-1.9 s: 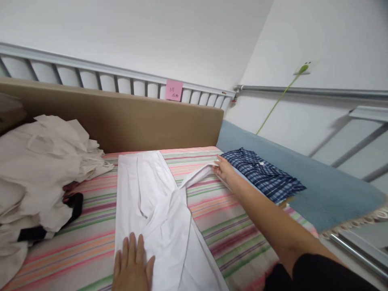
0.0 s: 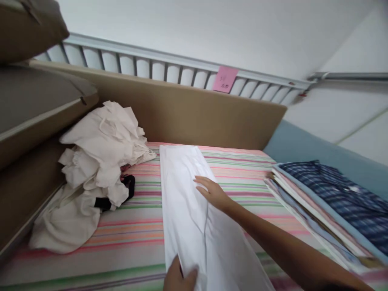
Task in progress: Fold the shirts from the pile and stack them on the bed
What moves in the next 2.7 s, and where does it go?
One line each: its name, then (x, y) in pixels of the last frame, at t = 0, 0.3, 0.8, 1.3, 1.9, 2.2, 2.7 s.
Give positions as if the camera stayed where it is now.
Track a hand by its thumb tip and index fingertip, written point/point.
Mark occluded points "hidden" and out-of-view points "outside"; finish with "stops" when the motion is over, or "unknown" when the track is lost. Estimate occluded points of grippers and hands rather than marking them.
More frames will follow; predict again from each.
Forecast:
white collared shirt: (197, 214) (207, 235) (204, 239) (203, 239) (207, 248) (215, 258) (212, 256)
left hand: (193, 267)/(190, 255) (191, 281)/(188, 270) outside/(200, 281) outside outside outside outside
right hand: (199, 187)/(194, 182) (252, 225)/(245, 222) (200, 195)/(200, 197) (200, 194)/(200, 196) (201, 198)/(200, 188) (209, 231)/(201, 212) outside

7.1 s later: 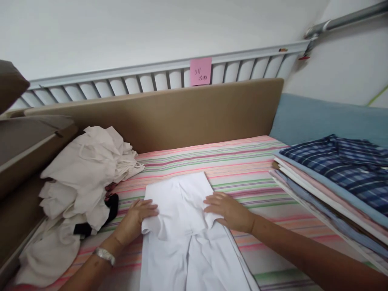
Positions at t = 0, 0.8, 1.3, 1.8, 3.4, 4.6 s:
white collared shirt: (185, 230) (188, 243) (183, 237) outside outside outside
left hand: (148, 220)/(158, 215) (161, 190)/(158, 186) (146, 164)/(147, 161) outside outside (159, 265)/(153, 255)
right hand: (217, 218)/(205, 212) (193, 182)/(193, 175) (190, 153)/(192, 149) outside (245, 268)/(248, 275) (212, 247)/(212, 234)

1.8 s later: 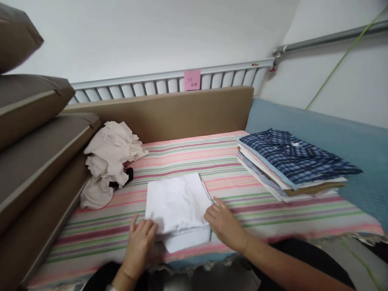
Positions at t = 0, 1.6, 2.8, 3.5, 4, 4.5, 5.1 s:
white collared shirt: (178, 209) (182, 212) (182, 214) (185, 219) stops
left hand: (152, 229)/(159, 226) (155, 248)/(151, 250) (162, 192)/(159, 191) (152, 246)/(152, 243) (155, 227)/(153, 227) (156, 225)/(156, 235) (157, 225)/(154, 237)
right hand: (209, 215)/(208, 221) (208, 197)/(210, 201) (190, 184)/(192, 182) (230, 224)/(220, 224) (224, 212)/(219, 213) (219, 209)/(219, 211) (220, 205)/(220, 213)

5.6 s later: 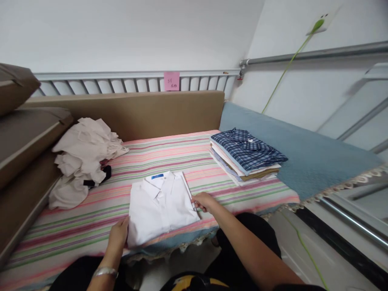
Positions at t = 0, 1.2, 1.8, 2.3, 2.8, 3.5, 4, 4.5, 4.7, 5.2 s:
left hand: (128, 217)/(131, 221) (127, 221)/(127, 223) (163, 216)/(157, 199) (152, 212)/(142, 199) (137, 213)/(137, 203) (141, 216)/(140, 207) (141, 216)/(140, 207) (140, 216)/(138, 206) (151, 215)/(149, 203) (158, 218)/(159, 204)
right hand: (192, 199)/(193, 202) (192, 203)/(195, 205) (173, 205)/(175, 191) (173, 204)/(176, 190) (188, 192)/(184, 187) (193, 205)/(190, 200) (188, 200)/(193, 204) (193, 203)/(192, 202) (184, 199)/(182, 190) (175, 208)/(176, 193)

